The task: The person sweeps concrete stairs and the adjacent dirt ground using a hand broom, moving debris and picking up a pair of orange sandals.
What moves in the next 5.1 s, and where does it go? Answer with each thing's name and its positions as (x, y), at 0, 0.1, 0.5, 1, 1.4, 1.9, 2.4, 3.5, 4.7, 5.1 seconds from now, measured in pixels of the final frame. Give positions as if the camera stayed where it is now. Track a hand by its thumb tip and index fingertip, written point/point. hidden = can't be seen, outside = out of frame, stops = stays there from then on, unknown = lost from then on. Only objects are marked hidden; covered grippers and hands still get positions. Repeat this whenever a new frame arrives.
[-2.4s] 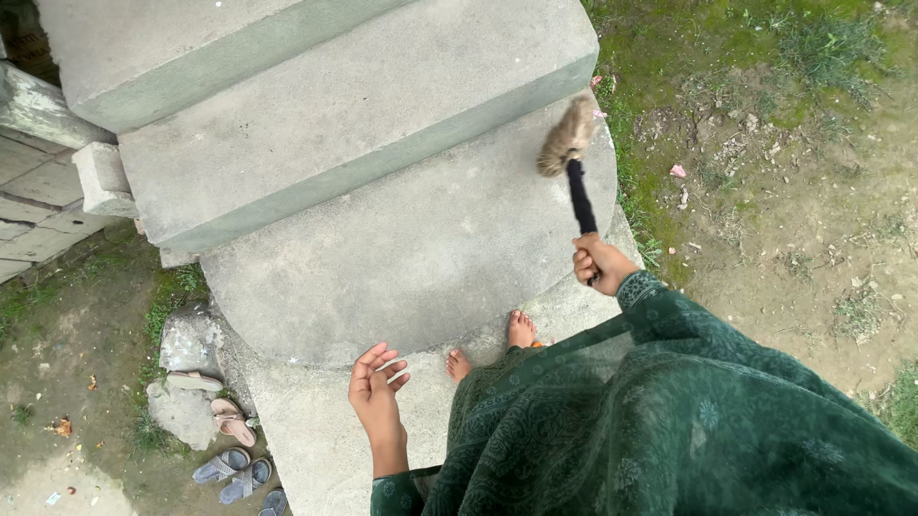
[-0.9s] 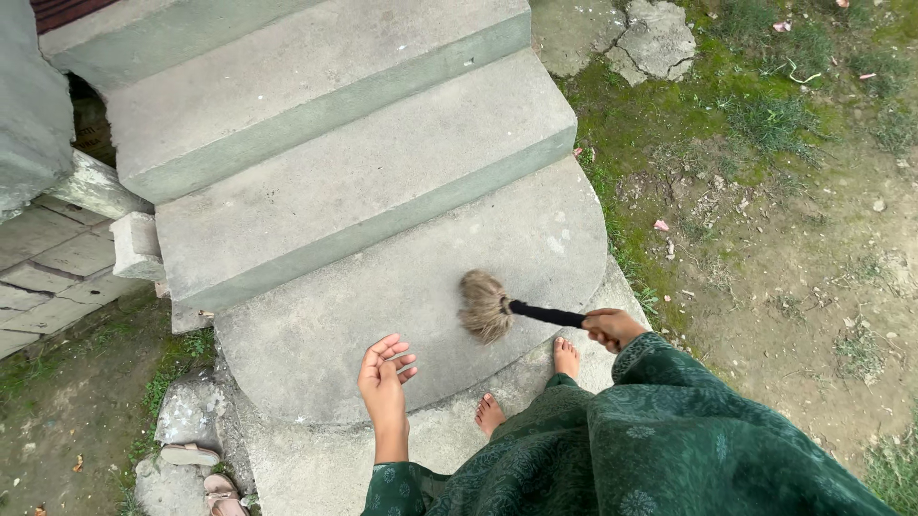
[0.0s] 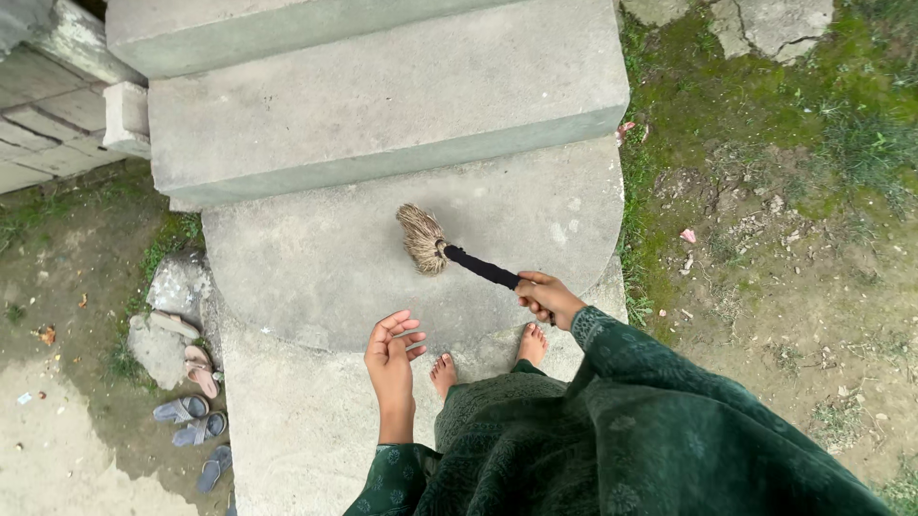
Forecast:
straw hand broom with black handle: (465, 259) (469, 249) (570, 187) (475, 242) (583, 181) (515, 220) (677, 175) (770, 194) (590, 247) (398, 326)
left hand: (397, 340)/(406, 315) (397, 342)/(402, 316) (391, 351)/(396, 324) (394, 343)/(399, 316) (384, 348)/(391, 320) (384, 343)/(396, 317) (391, 346)/(403, 320) (396, 337)/(409, 313) (319, 442)/(322, 414) (280, 509)/(276, 480)
right hand: (520, 290)/(520, 276) (519, 275)/(519, 263) (611, 220)/(610, 226) (533, 267)/(535, 254) (617, 213)/(616, 218) (568, 252)/(565, 241) (665, 205)/(662, 209) (702, 224)/(708, 229) (588, 300)/(599, 286) (442, 374)/(445, 347)

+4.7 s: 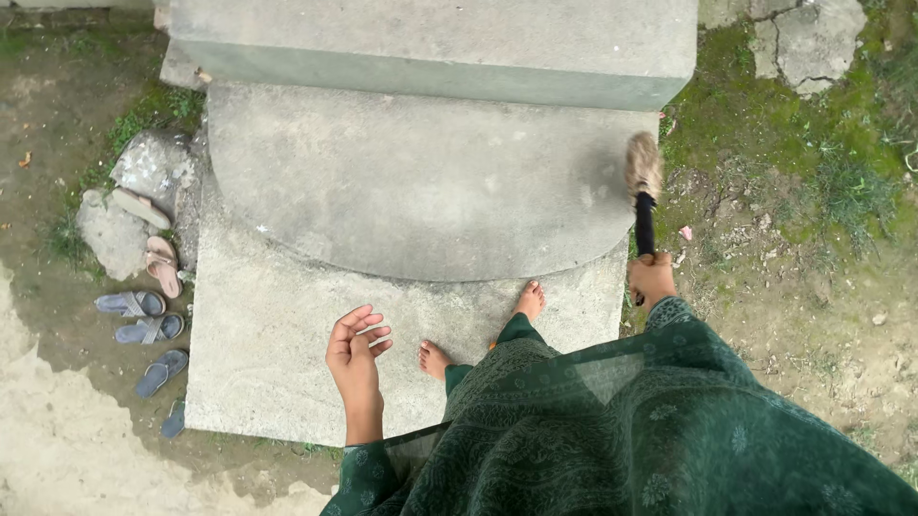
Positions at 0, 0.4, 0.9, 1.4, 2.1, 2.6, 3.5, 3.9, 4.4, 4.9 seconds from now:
straw hand broom with black handle: (644, 215) (433, 251) (351, 226) (416, 191) (173, 181) (135, 197) (110, 174) (138, 162) (134, 151) (100, 149)
left hand: (360, 337)/(368, 310) (304, 396)/(305, 367) (234, 451)/(229, 423) (180, 419)/(175, 392) (3, 397)/outside outside outside/(4, 230) (55, 208)/(63, 197) (75, 212)/(87, 206) (40, 206)/(53, 202)
right hand: (629, 265)/(641, 255) (470, 306)/(474, 283) (419, 263)/(420, 253) (417, 222)/(424, 225) (221, 226)/(239, 212) (178, 240)/(192, 239) (120, 216)/(140, 215) (139, 219)/(170, 210) (131, 224)/(155, 213) (102, 220)/(127, 207)

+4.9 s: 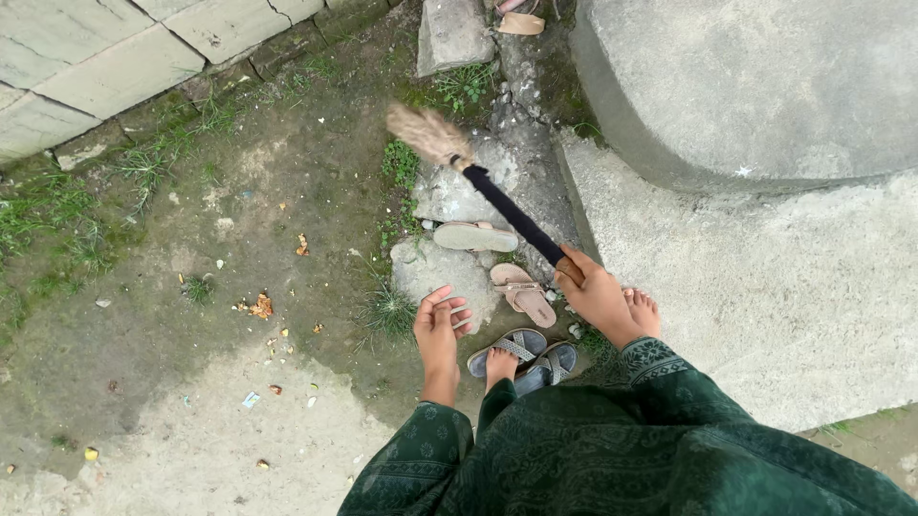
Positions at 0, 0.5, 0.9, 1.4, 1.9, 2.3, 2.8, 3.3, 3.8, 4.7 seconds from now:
straw hand broom with black handle: (486, 188) (497, 174) (480, 162) (490, 107) (506, 154) (594, 158) (593, 152) (631, 181) (599, 181) (632, 175)
pink sandal: (476, 238) (476, 238) (476, 238) (476, 238) (476, 238) (476, 238) (476, 238) (473, 202) (486, 206) (511, 190)
left hand: (443, 304)/(449, 292) (450, 296)/(458, 285) (466, 283)/(475, 275) (443, 279)/(450, 270) (439, 287)/(445, 275) (458, 291)/(460, 273) (469, 245)/(463, 232) (486, 214)/(489, 183) (487, 229)/(494, 222) (520, 298)/(520, 280)
right hand: (552, 276)/(559, 245) (559, 269)/(566, 243) (535, 245)/(546, 219) (555, 200)/(566, 166) (592, 258)/(603, 218) (665, 277)/(679, 246) (673, 258)/(680, 242) (687, 287)/(724, 257) (683, 293)/(695, 297) (683, 275)/(694, 277)

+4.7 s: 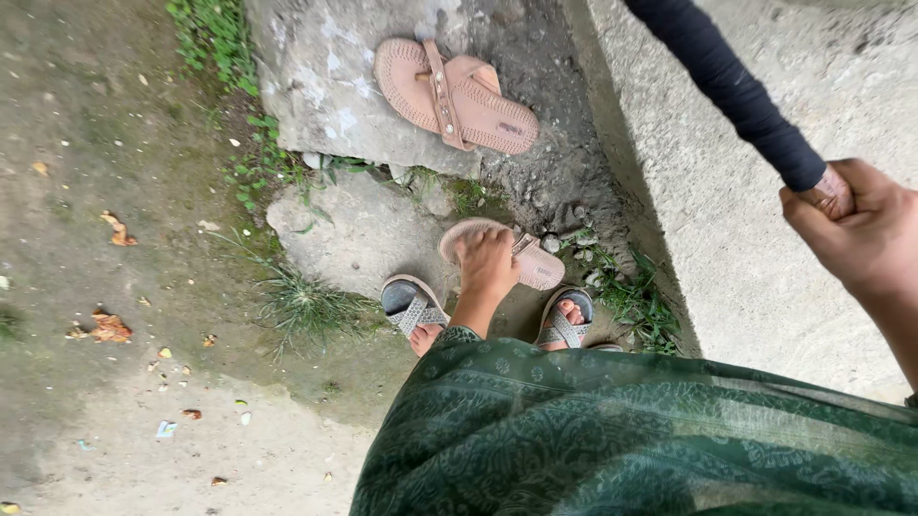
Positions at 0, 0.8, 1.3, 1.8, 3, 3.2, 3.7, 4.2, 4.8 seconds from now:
straw hand broom with black handle: (674, 22) (596, 24) (659, 199) (719, 200) (789, 273) (761, 320) outside (780, 273) outside
pink sandal: (503, 255) (488, 44) stops
left hand: (511, 261)/(505, 235) (411, 224)/(401, 202) (390, 375)/(355, 289) (129, 411)/(111, 285) (873, 226)/(861, 161) outside outside outside outside
right hand: (790, 196)/(810, 194) (716, 288)/(695, 271) (629, 321)/(651, 344) (656, 223)/(661, 244) (738, 398)/(746, 381) (731, 392)/(724, 394) (837, 436)/(834, 432) (748, 347)/(742, 349) (895, 380)/(872, 370)

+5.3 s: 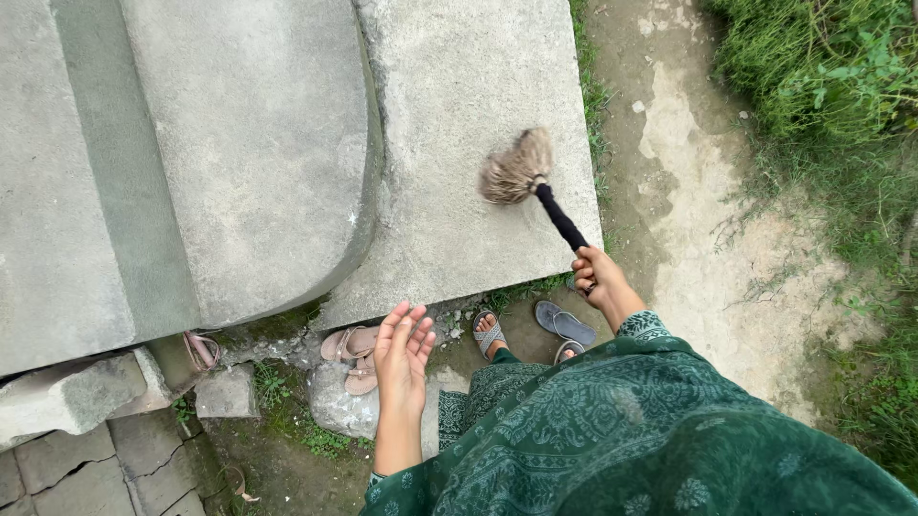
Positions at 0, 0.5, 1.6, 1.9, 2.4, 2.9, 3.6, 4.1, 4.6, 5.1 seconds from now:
straw hand broom with black handle: (551, 206) (523, 192) outside (556, 95) (476, 208) (569, 59) (570, 141) (602, 227) (620, 131) (571, 236)
left hand: (406, 320)/(407, 305) (467, 253)/(468, 241) (690, 49)/(696, 57) (597, 137)/(605, 139) (536, 207)/(522, 220) (617, 130)/(582, 132) (646, 149)/(611, 170) (692, 229)/(657, 251) (701, 157)/(662, 168) (650, 214)/(622, 239)
right hand: (581, 250)/(582, 248) (581, 236)/(580, 222) (736, 54)/(709, 27) (733, 35)/(698, 43) (759, 6)/(734, 20) outside outside outside outside/(712, 9) outside

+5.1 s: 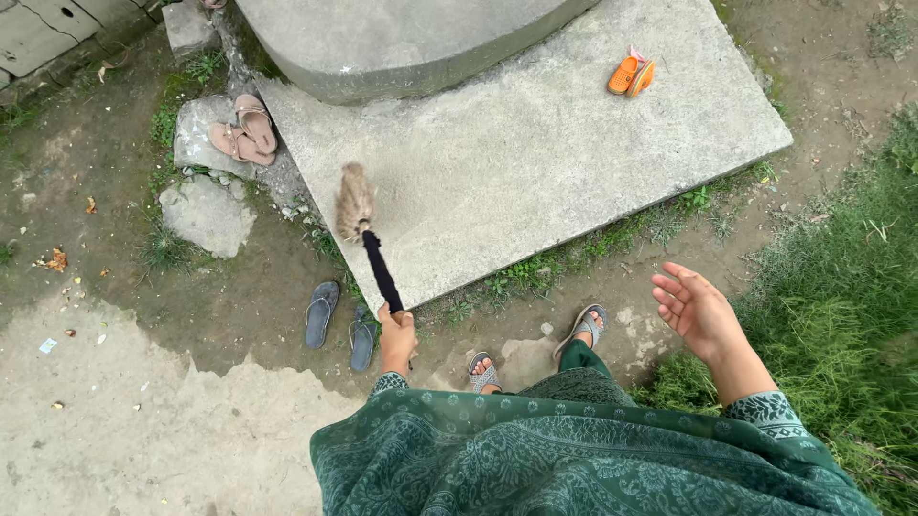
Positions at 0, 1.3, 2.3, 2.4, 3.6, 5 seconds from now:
straw hand broom with black handle: (373, 251) (544, 210) (459, 127) (486, 126) (597, 149) (557, 223)
left hand: (409, 315)/(387, 301) (543, 279)/(530, 261) (477, 184)/(460, 172) (493, 192)/(479, 176) (539, 220)/(536, 201) (576, 277)/(554, 267)
right hand: (684, 274)/(665, 266) (767, 224)/(747, 222) (742, 220)/(723, 221) (739, 215)/(720, 216) (753, 202)/(733, 200) (744, 199)/(723, 199)

